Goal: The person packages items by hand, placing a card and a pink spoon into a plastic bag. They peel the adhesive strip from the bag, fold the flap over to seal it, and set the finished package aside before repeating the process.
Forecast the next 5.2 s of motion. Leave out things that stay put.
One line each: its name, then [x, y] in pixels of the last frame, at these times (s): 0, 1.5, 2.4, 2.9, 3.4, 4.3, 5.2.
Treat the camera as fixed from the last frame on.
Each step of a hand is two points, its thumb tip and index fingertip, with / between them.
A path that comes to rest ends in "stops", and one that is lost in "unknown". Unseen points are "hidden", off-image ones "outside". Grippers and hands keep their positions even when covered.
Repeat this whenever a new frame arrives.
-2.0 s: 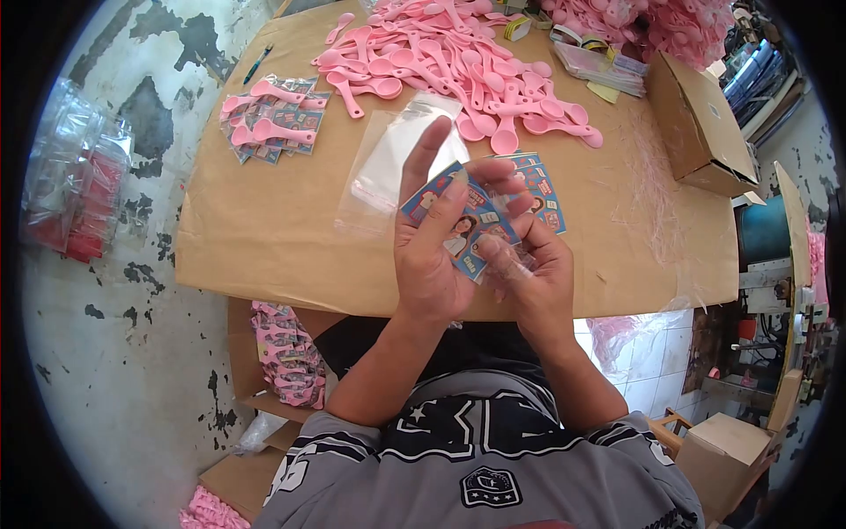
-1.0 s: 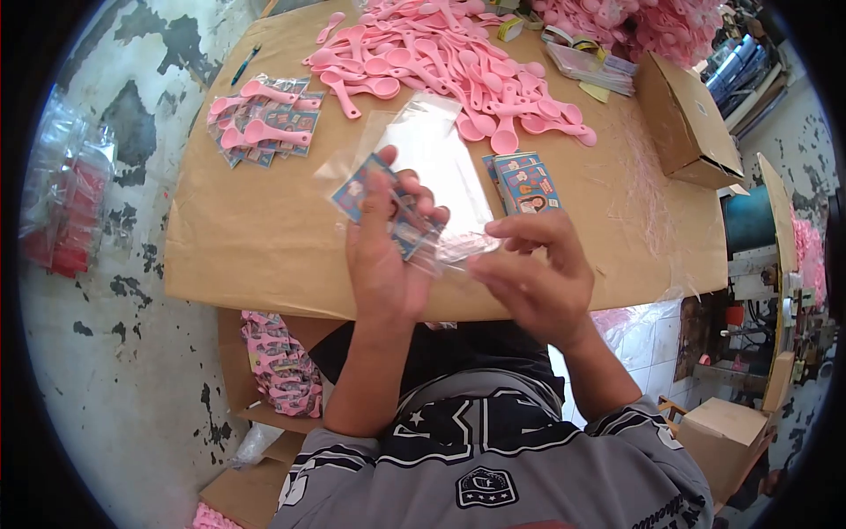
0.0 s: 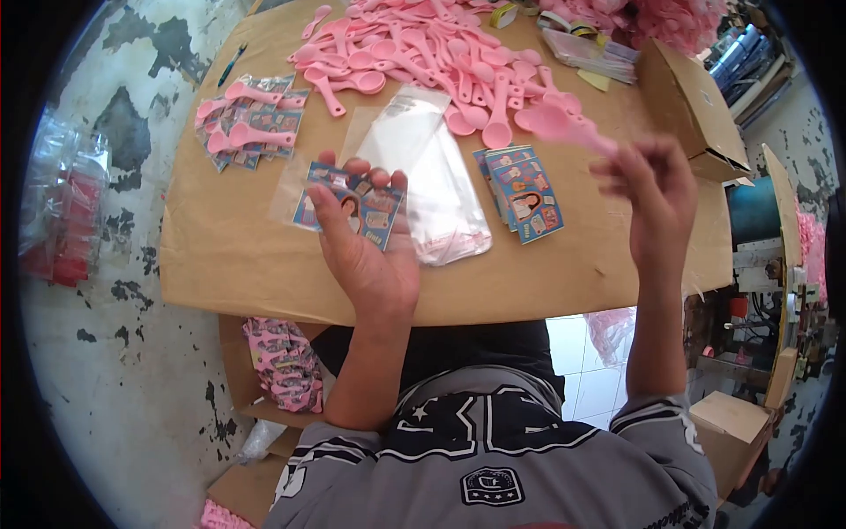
blue illustrated card: [350, 205] [427, 215] [499, 250] [510, 273] [499, 265] [513, 266] [499, 245]
clear plastic bag: [354, 206] [443, 244] [509, 242] [520, 262] [503, 262] [525, 265] [504, 245]
pink plastic spoon: [568, 130] [414, 203] [507, 212] [509, 219] [510, 225] [518, 226] [495, 234]
thin adhesive backing strip: hidden hidden hidden [527, 192] [656, 177] hidden hidden
left hand: [309, 193]/[329, 156] [410, 179]/[454, 150] [508, 223]/[505, 174] [518, 251]/[515, 183] [498, 235]/[503, 204] [485, 242]/[493, 228] [463, 261]/[484, 232]
right hand: [626, 151]/[627, 154] [526, 249]/[510, 234] [565, 207]/[609, 160] [548, 196]/[555, 174] [672, 171]/[678, 162] [556, 238]/[546, 236] [561, 240]/[570, 212]

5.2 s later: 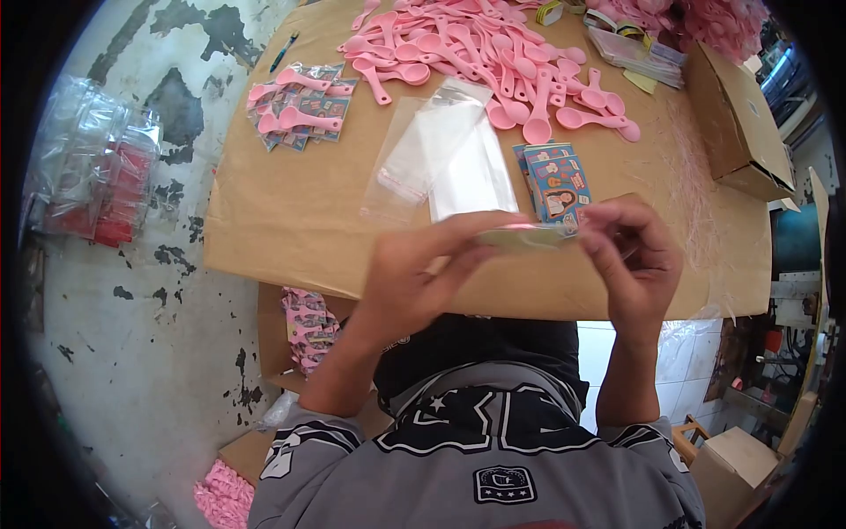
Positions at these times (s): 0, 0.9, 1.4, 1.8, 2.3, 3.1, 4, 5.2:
blue illustrated card: [525, 238] [300, 157] stops
clear plastic bag: [525, 237] [297, 159] stops
pink plastic spoon: [521, 226] [295, 158] stops
blue illustrated card: [559, 185] [596, 176] [608, 182] [560, 221] [537, 231] [472, 210] [464, 217] [378, 203]
clear plastic bag: hidden [360, 107] [347, 140] [450, 189] [486, 213] [484, 214] [490, 241] [400, 216]
left hand: [484, 249]/[506, 222] [362, 161]/[360, 158] [331, 165]/[349, 148] [460, 191]/[463, 165] [501, 211]/[504, 186] [469, 192]/[459, 126] [456, 187]/[467, 131] [343, 173]/[365, 140]
right hand: [585, 238]/[595, 210] [597, 184]/[593, 195] [602, 205]/[606, 184] [576, 238]/[571, 218] [556, 245]/[551, 216] [521, 222]/[504, 195] [497, 236]/[522, 239] [689, 128]/[686, 123]

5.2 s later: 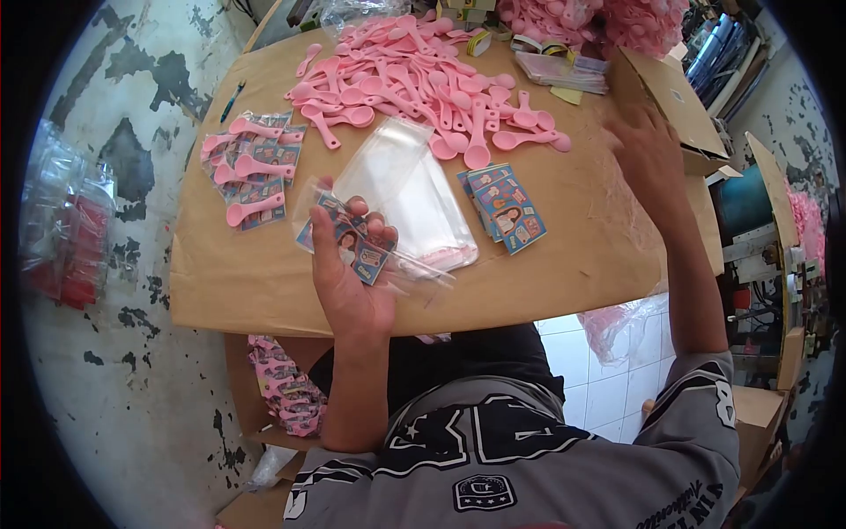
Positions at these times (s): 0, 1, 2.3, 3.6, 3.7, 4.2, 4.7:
blue illustrated card: [346, 239] [355, 209] [441, 217] [507, 270] [513, 273] [491, 256] [498, 244]
clear plastic bag: [368, 249] [373, 216] [460, 237] [511, 253] [517, 255] [492, 248] [498, 239]
pink plastic spoon: [525, 138] [502, 250] [433, 210] hidden hidden [504, 219] [507, 210]
thin adhesive backing strip: hidden hidden hidden [529, 185] [534, 186] [634, 163] hidden
left hand: [314, 215]/[327, 182] [311, 198]/[333, 154] [414, 169]/[459, 147] [522, 249]/[506, 183] [521, 255]/[510, 188] [508, 228]/[499, 195] [494, 214]/[498, 195]
right hand: [614, 129]/[611, 125] [532, 271]/[525, 260] [546, 225]/[538, 179] [543, 199]/[549, 177] [547, 199]/[552, 178] [634, 170]/[640, 173] [535, 210]/[525, 201]

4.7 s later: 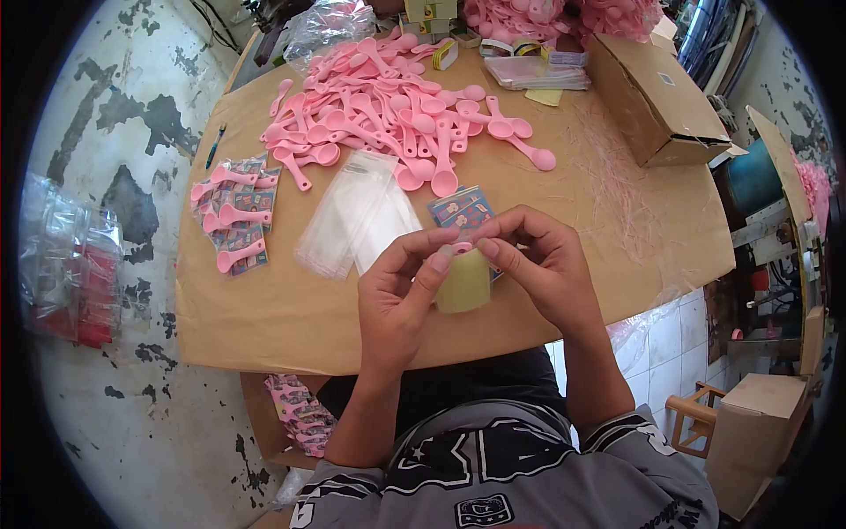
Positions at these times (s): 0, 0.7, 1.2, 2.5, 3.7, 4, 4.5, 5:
blue illustrated card: [463, 280] [475, 303] [458, 286] [241, 218] stops
clear plastic bag: [463, 275] [474, 295] [458, 282] [239, 218] stops
pink plastic spoon: [463, 247] [469, 256] [456, 262] [241, 217] stops
blue illustrated card: [468, 216] [468, 216] [468, 216] [502, 221] [523, 213] [487, 238] [449, 252] [421, 238]
clear plastic bag: hidden hidden hidden [314, 235] [266, 193] [305, 220] [407, 234] [438, 249]
left hand: [444, 256]/[451, 233] [423, 277]/[432, 269] [450, 305]/[448, 264] [322, 218]/[311, 213] [258, 200]/[271, 202] [302, 225]/[315, 200] [392, 232]/[397, 199] [425, 255]/[430, 227]
right hand: [490, 246]/[481, 236] [506, 265]/[491, 262] [479, 257]/[480, 217] [501, 236]/[511, 242] [536, 219]/[529, 222] [509, 253]/[507, 230] [473, 269]/[465, 252] [470, 263]/[477, 249]

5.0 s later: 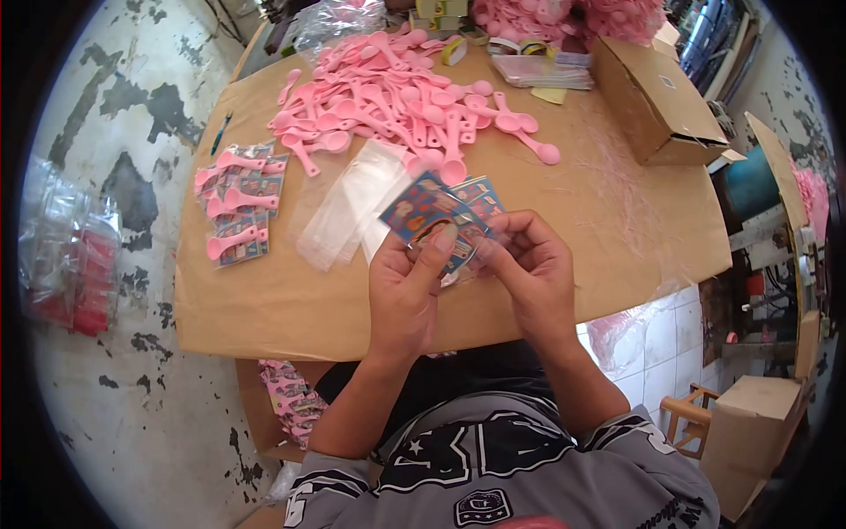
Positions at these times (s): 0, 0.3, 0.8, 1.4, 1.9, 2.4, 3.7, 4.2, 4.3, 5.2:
blue illustrated card: [434, 221] [433, 230] [454, 256] [384, 251] [344, 280] [296, 256] [394, 258] [407, 260] [429, 267] [458, 302]
clear plastic bag: [451, 230] [455, 247] [476, 272] [402, 264] [354, 290] [303, 259] [407, 273] [429, 285] [450, 294] [457, 289]
pink plastic spoon: hidden hidden hidden [499, 118] [507, 116] [508, 178] [389, 245] [405, 245] [424, 250] hidden
left hand: [439, 236]/[443, 210] [446, 249]/[441, 210] [423, 223]/[401, 159] [358, 217]/[379, 189] [308, 247]/[334, 218] [253, 247]/[270, 212] [363, 227]/[389, 204] [379, 218]/[423, 193] [404, 222]/[449, 198] [464, 271]/[440, 214]
right hand: [482, 244]/[489, 231] [469, 248]/[467, 235] [477, 271]/[487, 274] [490, 287]/[490, 287] [521, 112]/[501, 107] [522, 198]/[524, 198] [436, 293]/[448, 246] [480, 266]/[444, 251] [471, 285]/[440, 265] [481, 235]/[480, 208]

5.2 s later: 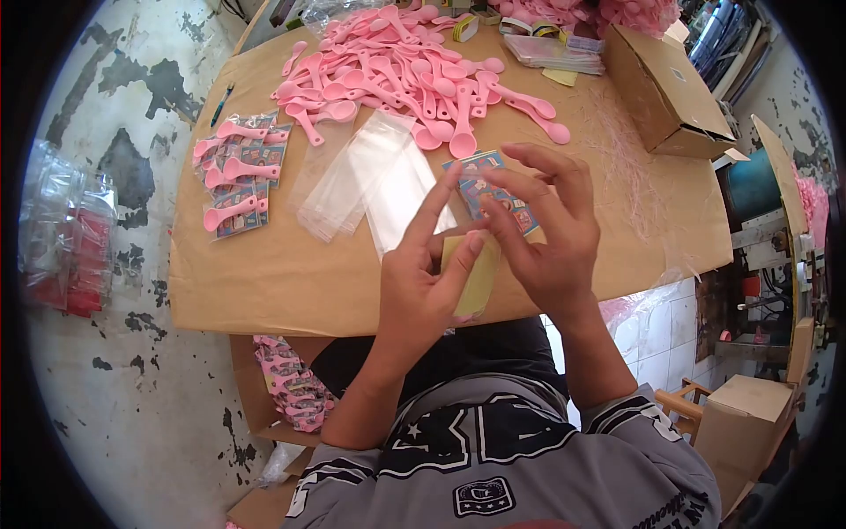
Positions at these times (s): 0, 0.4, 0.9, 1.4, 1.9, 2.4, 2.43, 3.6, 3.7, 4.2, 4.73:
blue illustrated card: [469, 274] [482, 283] [463, 265] [464, 271] [483, 254] [492, 265] [491, 265] [237, 221] stops
clear plastic bag: [469, 259] [482, 267] [463, 261] [462, 265] [484, 251] [496, 262] [496, 262] [233, 222] stops
pink plastic spoon: hidden hidden hidden [459, 236] [480, 219] [485, 228] [485, 228] [239, 221] [225, 222] stops
thin adhesive backing strip: hidden [484, 191] [579, 192] hidden hidden hidden hidden hidden hidden hidden hidden
left hand: [477, 241]/[452, 182] [489, 259]/[477, 186] [464, 233]/[466, 216] [421, 212]/[436, 199] [447, 215]/[464, 197] [462, 244]/[474, 231] [459, 246]/[473, 233] [233, 231]/[223, 205] [252, 246]/[243, 221] [357, 326]/[348, 307] [321, 322]/[305, 304]
right hand: [496, 204]/[498, 175] [496, 195]/[501, 182] [582, 185]/[582, 180] [487, 235]/[481, 229] [516, 222]/[507, 213] [536, 230]/[526, 229] [537, 231]/[526, 230] [644, 198]/[633, 173] [649, 194]/[637, 176] [529, 394]/[495, 370] [478, 323]/[483, 297]

